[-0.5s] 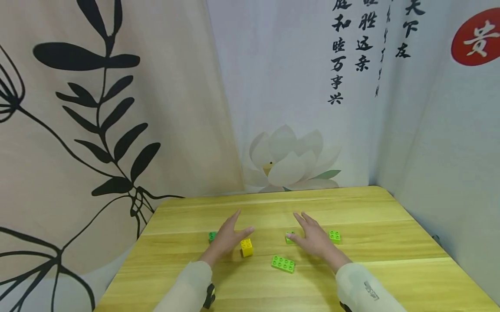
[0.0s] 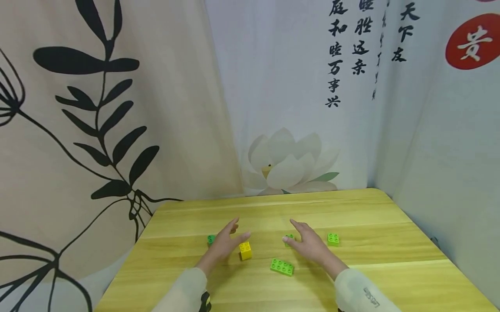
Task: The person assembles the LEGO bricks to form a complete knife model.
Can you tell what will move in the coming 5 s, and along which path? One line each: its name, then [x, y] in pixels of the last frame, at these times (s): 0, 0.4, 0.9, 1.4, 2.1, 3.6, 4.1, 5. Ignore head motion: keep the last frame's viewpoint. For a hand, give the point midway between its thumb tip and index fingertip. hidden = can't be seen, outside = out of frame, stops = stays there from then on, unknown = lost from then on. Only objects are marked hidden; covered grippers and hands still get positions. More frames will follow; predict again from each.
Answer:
yellow square brick: [245, 250] [245, 250] [245, 250] [245, 250] [245, 250] [246, 249] [246, 250] [259, 253]
left hand: [239, 224] [236, 227] [235, 235] [236, 243] [238, 247] [239, 250] [239, 250] [253, 253]
right hand: [282, 228] [282, 228] [279, 235] [275, 245] [279, 261] [279, 268] stops

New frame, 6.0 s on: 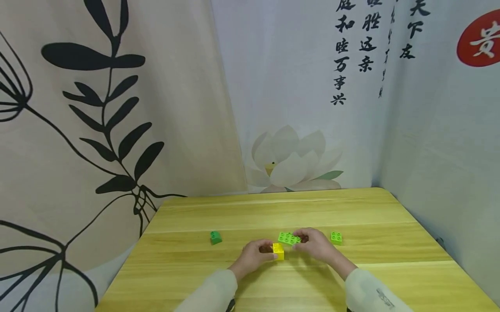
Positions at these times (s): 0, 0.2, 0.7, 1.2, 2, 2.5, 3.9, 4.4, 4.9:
long lime green plate: [289, 238] [285, 239] [280, 243] stops
left hand: [272, 251] [272, 251] [272, 251] [271, 251] [267, 242] stops
right hand: [287, 240] [284, 241] [277, 244] stops

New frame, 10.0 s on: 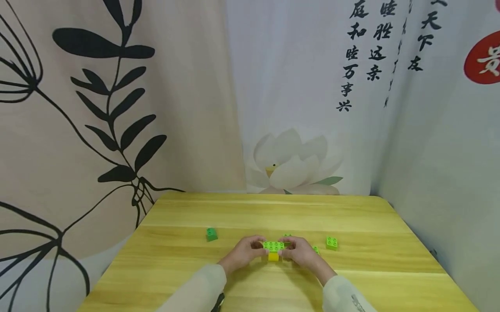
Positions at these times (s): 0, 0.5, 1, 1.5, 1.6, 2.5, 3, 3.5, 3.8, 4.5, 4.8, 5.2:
right hand: [274, 246] [285, 235] [304, 227] [324, 226] [327, 227] [330, 237] stops

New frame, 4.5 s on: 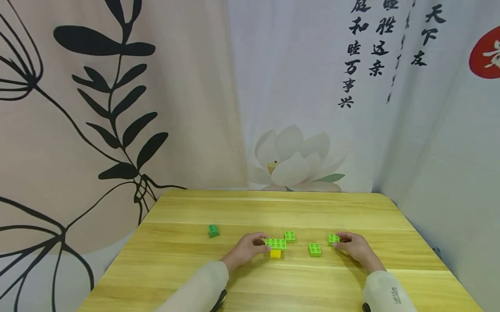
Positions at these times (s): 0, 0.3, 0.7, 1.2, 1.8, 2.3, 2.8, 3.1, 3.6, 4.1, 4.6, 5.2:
lime green square brick: [334, 240] [334, 240] [334, 239] [335, 238] [334, 237] [327, 232] [319, 227] [312, 227] [303, 227] [292, 230] [281, 233] [278, 237]
right hand: [330, 239] [331, 239] [331, 238] [332, 237] [331, 235] [324, 231] [314, 227] [308, 227] [298, 227] [288, 230] [277, 234] [273, 237]

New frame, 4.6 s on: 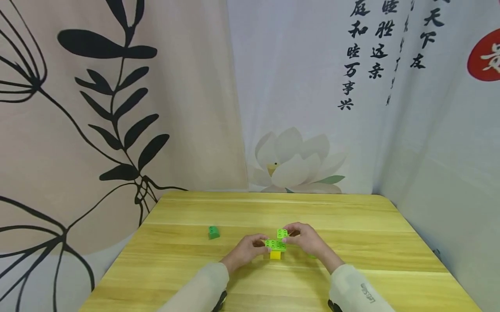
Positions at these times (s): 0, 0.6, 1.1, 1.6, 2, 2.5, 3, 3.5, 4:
lime green square brick: [282, 234] [278, 238] [277, 240] stops
right hand: [277, 235] [274, 238] [272, 241] [272, 240] [272, 242] [272, 242] [272, 241] [270, 242] [271, 236]

